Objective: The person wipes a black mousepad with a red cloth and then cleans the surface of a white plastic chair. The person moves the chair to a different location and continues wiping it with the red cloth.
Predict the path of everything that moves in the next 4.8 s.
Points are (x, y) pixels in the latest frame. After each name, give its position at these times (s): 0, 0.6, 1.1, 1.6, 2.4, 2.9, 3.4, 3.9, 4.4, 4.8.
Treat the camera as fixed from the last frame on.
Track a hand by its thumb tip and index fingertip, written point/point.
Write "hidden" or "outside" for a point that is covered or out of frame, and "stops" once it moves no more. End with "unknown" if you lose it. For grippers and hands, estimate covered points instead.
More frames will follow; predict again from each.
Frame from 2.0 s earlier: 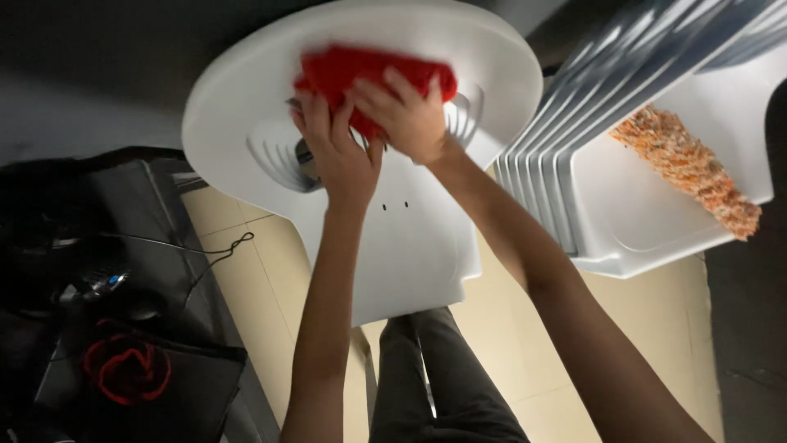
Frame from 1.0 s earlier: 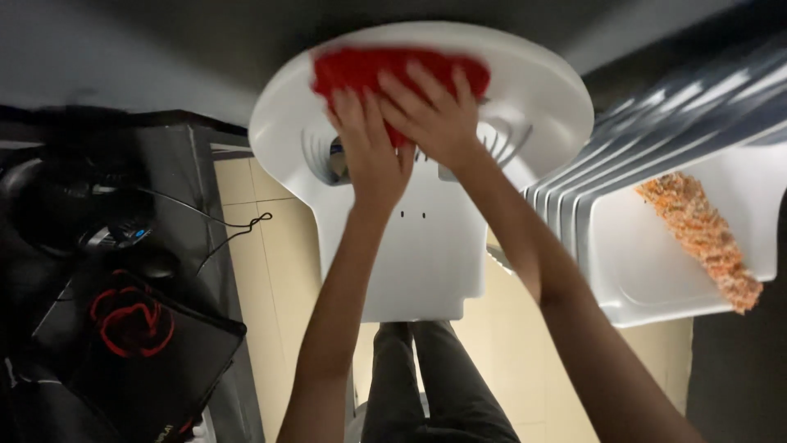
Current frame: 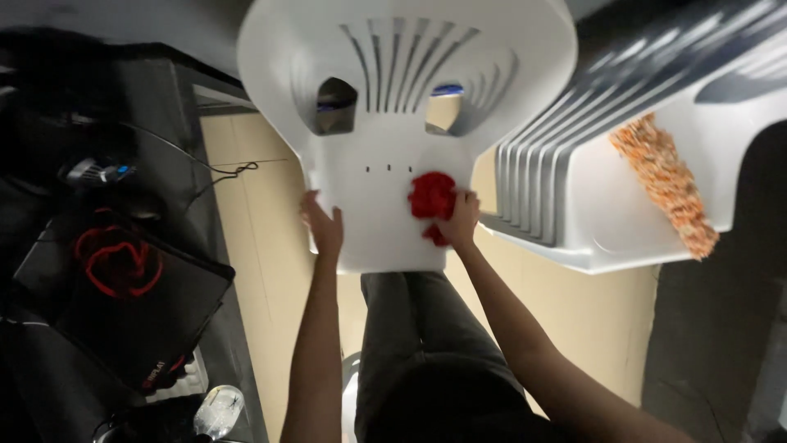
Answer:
red cloth: (433, 203) (451, 195) (450, 199) (444, 210) (504, 306) (467, 323) (460, 344) (451, 415) outside (384, 442)
white plastic chair: (391, 126) (402, 133) (398, 136) (378, 139) (380, 337) (359, 406) (368, 432) outside outside outside
left hand: (340, 206)/(322, 189) (335, 203)/(318, 201) (334, 205)/(312, 211) (309, 217)/(291, 217) (397, 442)/(379, 440) outside outside outside outside outside
right hand: (436, 218)/(454, 189) (454, 204)/(469, 182) (452, 207)/(457, 183) (447, 220)/(466, 200) (513, 312)/(510, 280) (476, 328)/(457, 303) (467, 351)/(447, 326) (456, 429)/(437, 398) outside outside/(372, 431)

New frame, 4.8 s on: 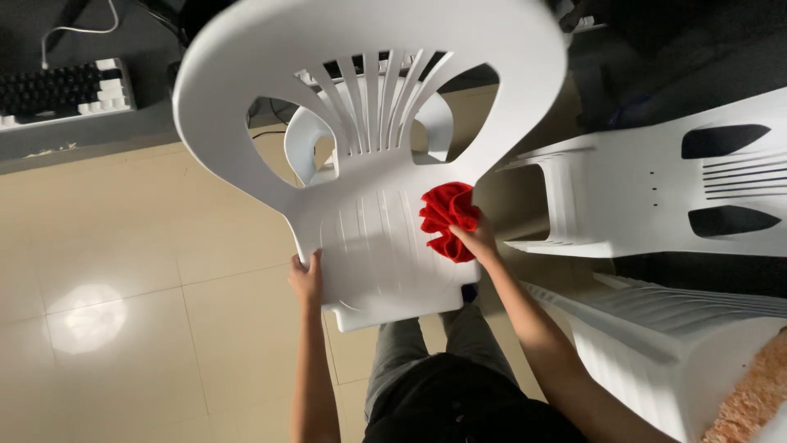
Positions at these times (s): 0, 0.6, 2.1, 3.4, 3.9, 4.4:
red cloth: (449, 220) (435, 214) (596, 215) (662, 153) (658, 187) (607, 210)
white plastic chair: (373, 166) (379, 179) (417, 169) hidden hidden hidden
left hand: (317, 251)/(310, 257) (337, 241)/(330, 249) (571, 207)/(571, 202) (638, 136)/(634, 120) (626, 173)/(634, 157) (624, 189)/(641, 171)
right hand: (451, 226)/(460, 207) (436, 216)/(440, 206) (626, 207)/(625, 208) (646, 148)/(658, 138) (638, 199)/(653, 184) (596, 215)/(605, 203)

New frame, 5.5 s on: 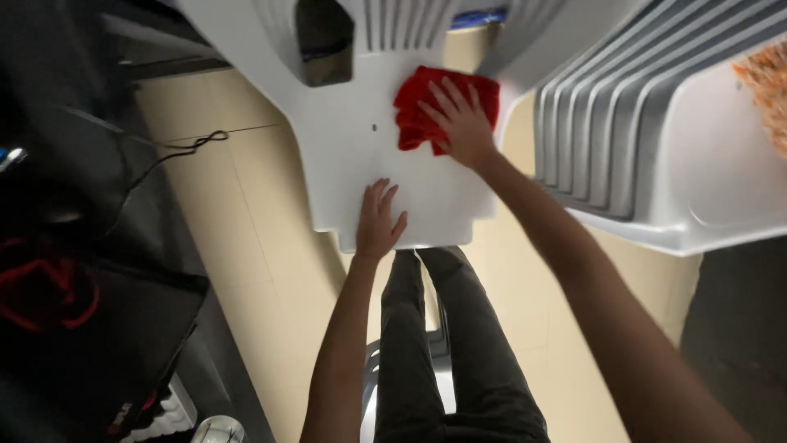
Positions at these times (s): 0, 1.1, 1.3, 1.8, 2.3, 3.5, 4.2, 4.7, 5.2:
red cloth: (443, 108) outside outside outside (508, 104) (401, 58) (381, 10) (367, 173) (459, 120)
left hand: (405, 212)/(395, 185) outside outside outside (500, 128)/(478, 88) (409, 96)/(368, 60) (381, 64)/(336, 10) (356, 193)/(345, 183) (440, 190)/(430, 157)
right hand: (438, 150)/(419, 108) outside outside outside (480, 120)/(482, 90) (416, 88)/(382, 68) (384, 54)/(359, 29) (364, 200)/(352, 171) (449, 153)/(442, 130)

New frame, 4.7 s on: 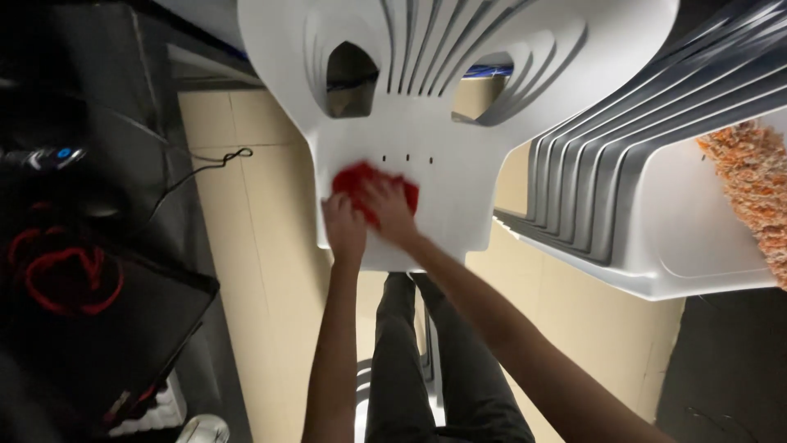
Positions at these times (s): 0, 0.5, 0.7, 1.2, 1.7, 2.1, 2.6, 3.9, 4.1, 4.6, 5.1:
red cloth: (373, 192) (461, 153) (454, 212) (475, 190) (476, 180) (478, 183) (488, 199) (575, 279) (605, 283) (580, 328) (471, 441)
white plastic chair: (412, 117) (412, 117) (412, 117) (420, 119) (415, 106) (410, 101) (416, 121) (457, 252) (462, 311) (429, 360) outside
left hand: (361, 209)/(351, 199) (439, 215)/(433, 184) (423, 220)/(417, 197) (359, 212)/(320, 190) (351, 201)/(313, 182) (346, 193)/(312, 187) (350, 215)/(327, 207) (384, 387)/(352, 376) (427, 423)/(397, 413) (401, 439)/(378, 427) outside
right hand: (368, 217)/(360, 189) (450, 182)/(445, 160) (448, 226)/(451, 204) (467, 203)/(511, 179) (467, 189)/(497, 172) (466, 195)/(472, 173) (474, 206)/(478, 190) (570, 299)/(576, 277) (598, 308)/(597, 286) (566, 345)/(564, 325) outside/(472, 430)

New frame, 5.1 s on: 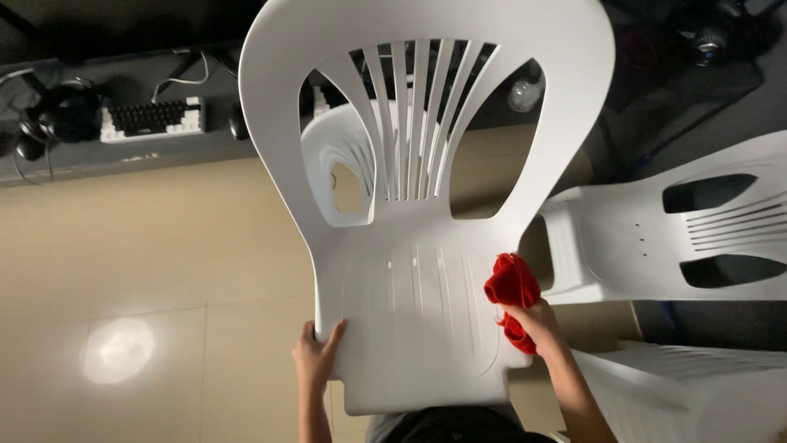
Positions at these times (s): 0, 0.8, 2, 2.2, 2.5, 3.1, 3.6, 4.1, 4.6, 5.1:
red cloth: (513, 297) (408, 271) (511, 250) (562, 234) (597, 212) (559, 184) (597, 170) (573, 196) (554, 223) (586, 234)
white plastic chair: (414, 217) (316, 235) (325, 241) (325, 241) (325, 241) hidden hidden hidden hidden hidden
left hand: (345, 323)/(327, 329) (296, 330)/(284, 340) (455, 258)/(457, 262) (512, 241)/(511, 243) (575, 218)/(571, 211) (546, 183)/(548, 175) (553, 175)/(555, 155) (551, 193)/(558, 174) (558, 209)/(566, 191) (570, 230)/(583, 214)
right hand: (503, 306)/(508, 302) (402, 279)/(406, 274) (519, 244)/(510, 242) (573, 231)/(560, 230) (620, 208)/(602, 203) (551, 187)/(565, 178) (570, 170)/(588, 161) (565, 198)/(570, 186) (541, 222)/(551, 211) (567, 232)/(583, 228)

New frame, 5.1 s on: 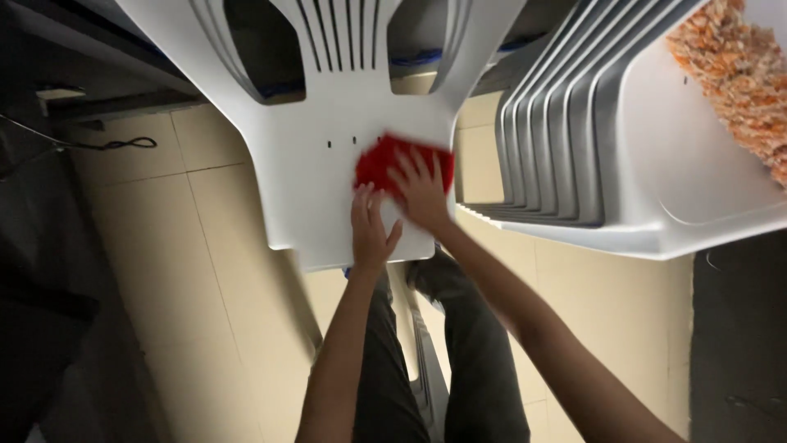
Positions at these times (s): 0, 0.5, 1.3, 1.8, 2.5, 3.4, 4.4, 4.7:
red cloth: (402, 167) (410, 154) (260, 118) outside outside outside (326, 30) outside
left hand: (399, 219)/(379, 189) (408, 224)/(392, 193) (228, 131)/(207, 119) outside outside (397, 49)/outside (335, 94)/(298, 42) outside
right hand: (392, 196)/(391, 168) (404, 176)/(396, 150) (259, 137)/(241, 123) outside outside (381, 25)/outside (342, 61)/(301, 46) outside

